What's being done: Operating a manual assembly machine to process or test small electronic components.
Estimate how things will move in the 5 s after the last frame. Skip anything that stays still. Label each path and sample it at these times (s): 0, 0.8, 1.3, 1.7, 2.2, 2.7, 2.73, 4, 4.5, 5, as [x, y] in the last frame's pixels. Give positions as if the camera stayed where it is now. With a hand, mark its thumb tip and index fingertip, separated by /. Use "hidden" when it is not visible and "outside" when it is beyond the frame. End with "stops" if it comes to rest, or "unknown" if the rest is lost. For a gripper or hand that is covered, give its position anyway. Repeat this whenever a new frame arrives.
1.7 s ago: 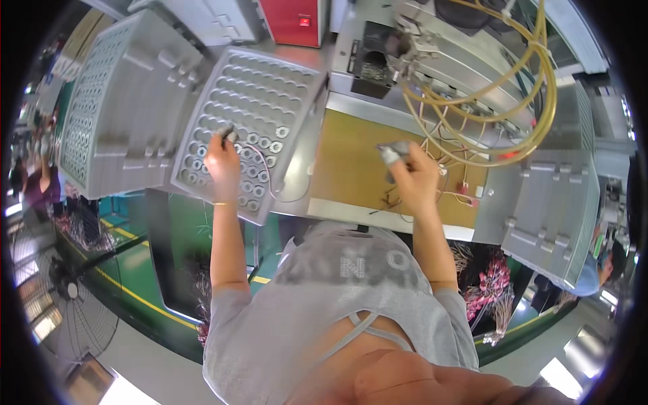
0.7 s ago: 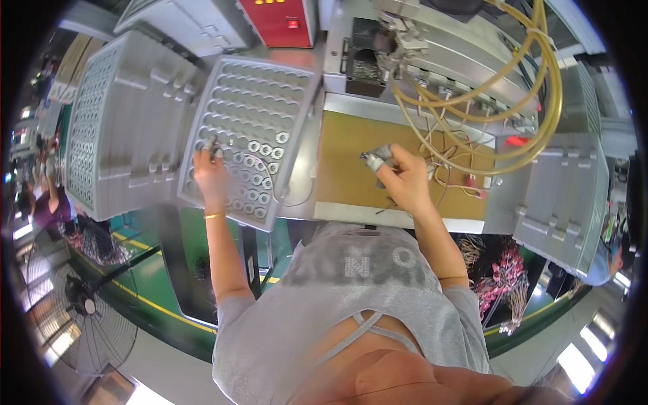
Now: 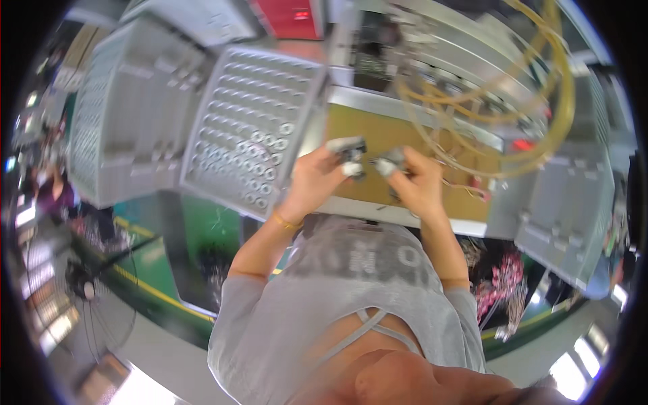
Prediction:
round metal ring component: [351, 162] [335, 164] [335, 164] [335, 164] [312, 161] [306, 160] [306, 160] [332, 163] [323, 161] [321, 164]
tiny square circuit board: [373, 161] [373, 151] [375, 153] [373, 150] [325, 131] hidden hidden hidden hidden [353, 154]
left hand: [352, 167]/[353, 139] [245, 132]/[234, 124] [248, 128]/[239, 116] [336, 149]/[335, 130] [321, 168]/[315, 149] [312, 165]/[309, 147] [312, 165]/[309, 147] [337, 174]/[326, 142] [328, 170]/[319, 143] [326, 170]/[319, 148]
right hand: [383, 167]/[384, 164] [380, 156]/[384, 157] [385, 159]/[389, 161] [383, 157]/[387, 158] [351, 149]/[339, 136] [342, 157]/[328, 141] [342, 157]/[327, 142] [357, 167]/[346, 138] [360, 161]/[355, 145] [365, 159]/[359, 145]

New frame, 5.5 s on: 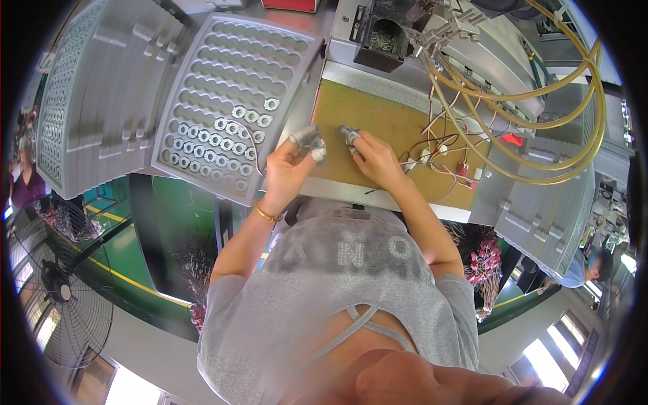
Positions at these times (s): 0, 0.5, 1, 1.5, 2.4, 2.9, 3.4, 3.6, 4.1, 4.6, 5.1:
round metal ring component: [317, 145] [321, 147] [321, 147] [326, 147] [340, 153] [341, 155] [344, 155] [344, 155] [343, 155] [360, 163] [371, 174]
left hand: [319, 151]/[313, 127] [322, 153]/[317, 130] [322, 154]/[318, 132] [326, 152]/[324, 132] [339, 162]/[335, 131] [341, 167]/[337, 132] [344, 166]/[333, 124] [344, 166]/[334, 125] [344, 165]/[342, 140] [358, 177]/[358, 149] [363, 187]/[368, 155]
right hand: [359, 150]/[353, 138] [355, 148]/[358, 132] [358, 147]/[361, 131] [361, 148]/[362, 120] [360, 160]/[354, 125] [362, 169]/[358, 146] [368, 161]/[363, 121] [367, 160]/[363, 124] [365, 172]/[355, 151] [367, 166]/[368, 127] [373, 172]/[371, 133]

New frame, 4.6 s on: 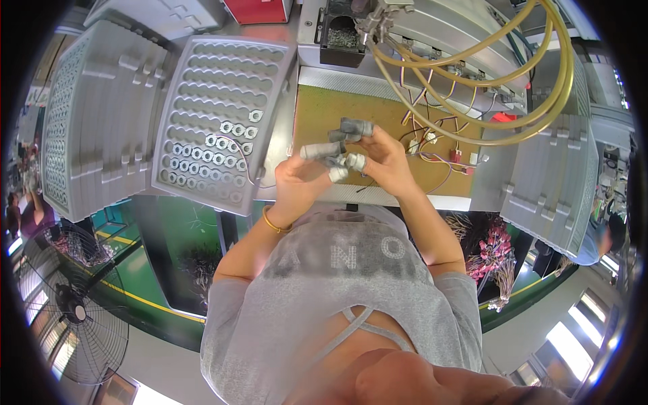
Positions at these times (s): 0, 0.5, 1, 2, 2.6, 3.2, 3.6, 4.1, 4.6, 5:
round metal ring component: [339, 160] [349, 170] [358, 158] [330, 142] [326, 141] [329, 148] [330, 149] [330, 149] [333, 149] [335, 151]
green and yellow handled pliers: hidden hidden [524, 40] [509, 32] [501, 78] [461, 64] [455, 61] [456, 58] [401, 53] [398, 54]
left hand: [340, 174]/[336, 147] [346, 184]/[347, 152] [361, 166]/[363, 139] [336, 149]/[333, 132] [329, 146]/[328, 131] [331, 152]/[331, 137] [334, 155]/[331, 139] [334, 155]/[332, 138] [339, 156]/[337, 137] [341, 155]/[338, 137]
right hand: [347, 163]/[344, 124] [351, 167]/[346, 129] [369, 161]/[364, 129] [506, 52]/[519, 39] [488, 95]/[495, 70] [457, 97]/[472, 77] [460, 106]/[472, 83] [464, 103]/[471, 77] [410, 86]/[426, 57] [414, 91]/[429, 58]

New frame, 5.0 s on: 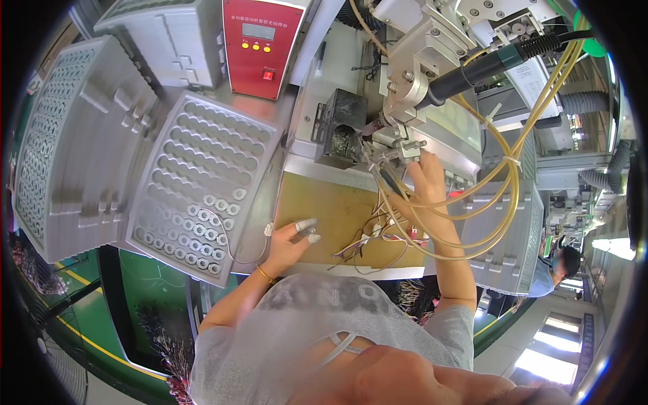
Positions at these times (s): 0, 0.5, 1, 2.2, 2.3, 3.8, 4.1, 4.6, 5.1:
round metal ring component: [310, 233] [310, 230] [303, 224] [354, 246] [356, 246] [394, 246] [461, 207] [458, 193] [460, 189]
green and yellow handled pliers: [393, 179] [487, 145] [486, 153] stops
multicolored wire harness with connector: hidden hidden hidden [393, 247] [393, 246] [417, 245] [436, 222] [435, 214] [444, 213]
left hand: [315, 237]/[314, 221] [310, 235]/[309, 219] [299, 225]/[296, 214] [341, 249]/[340, 227] [343, 249]/[343, 227] [371, 244]/[380, 230] [350, 234]/[357, 221] [323, 226]/[330, 217] [314, 218]/[318, 209]
right hand: [389, 192]/[405, 165] [472, 148]/[484, 144] [466, 188]/[472, 182] [363, 247]/[358, 239] [362, 247]/[358, 240] [378, 245]/[374, 238] [448, 206]/[443, 204] [455, 195]/[449, 193] [464, 194]/[453, 194]

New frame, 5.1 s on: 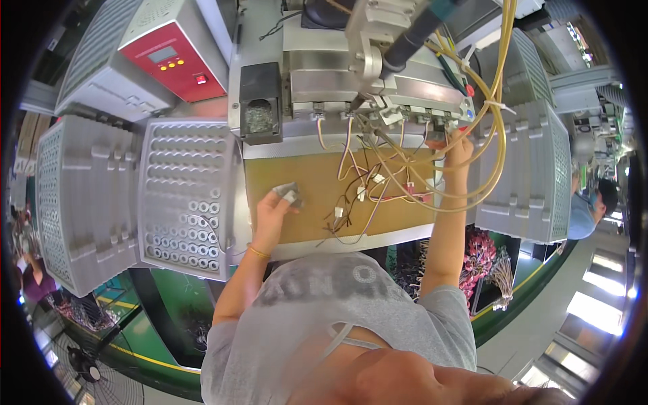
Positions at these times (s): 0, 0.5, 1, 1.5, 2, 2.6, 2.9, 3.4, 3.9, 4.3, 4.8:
metal ring component with multicolored wires: [319, 117] [319, 117] [319, 117] [319, 117] [319, 117] [316, 144] [318, 158] [322, 163] stops
left hand: [289, 197]/[293, 186] [291, 197]/[294, 186] [294, 197]/[296, 186] [301, 172]/[299, 158] [312, 151]/[299, 132] [321, 147]/[308, 135] [324, 166]/[313, 147] [326, 171]/[317, 149] [326, 176]/[319, 150] [323, 177]/[318, 154] [322, 176]/[315, 156]
right hand: [457, 129]/[446, 131] [398, 190]/[393, 185] [325, 223]/[333, 223] [326, 222]/[329, 217] [351, 133]/[354, 133] [346, 129]/[347, 130] [350, 126]/[356, 141] [349, 127]/[351, 139] [347, 127]/[353, 142] [347, 128]/[350, 140] [356, 148]/[358, 157]

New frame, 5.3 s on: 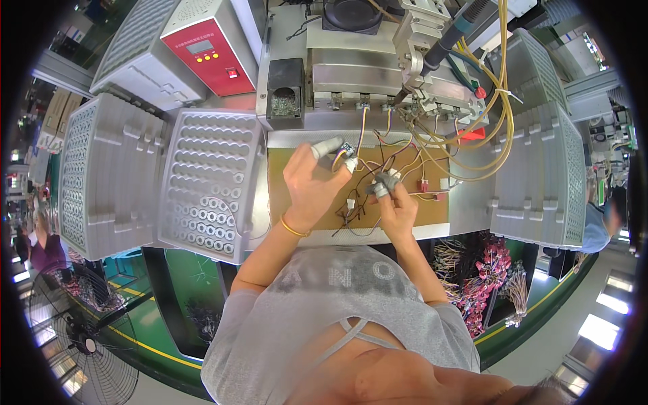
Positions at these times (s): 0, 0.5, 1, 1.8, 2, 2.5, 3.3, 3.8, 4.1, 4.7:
metal ring component with multicolored wires: [345, 151] [347, 155] [340, 165] [317, 163] [301, 169] [303, 179] [303, 178] [304, 175] [293, 183] [294, 185]
metal ring component with multicolored wires: [364, 106] [364, 106] [347, 161] [322, 160] [305, 168] [306, 181] [305, 180] [308, 178] [297, 184] [300, 185]
left hand: [345, 163]/[337, 144] [344, 167]/[337, 149] [343, 175]/[337, 152] [324, 169]/[317, 152] [309, 175]/[302, 162] [305, 183]/[301, 174] [305, 185]/[299, 174] [302, 182]/[298, 171] [297, 186]/[292, 173] [297, 188]/[292, 176]
right hand: [383, 190]/[383, 178] [367, 202]/[364, 190] [354, 215]/[350, 206] [489, 142]/[497, 135] [478, 120]/[483, 108] [478, 119]/[482, 115] [475, 96]/[476, 92] [478, 103]/[481, 94] [484, 122]/[485, 121] [458, 133]/[453, 134]

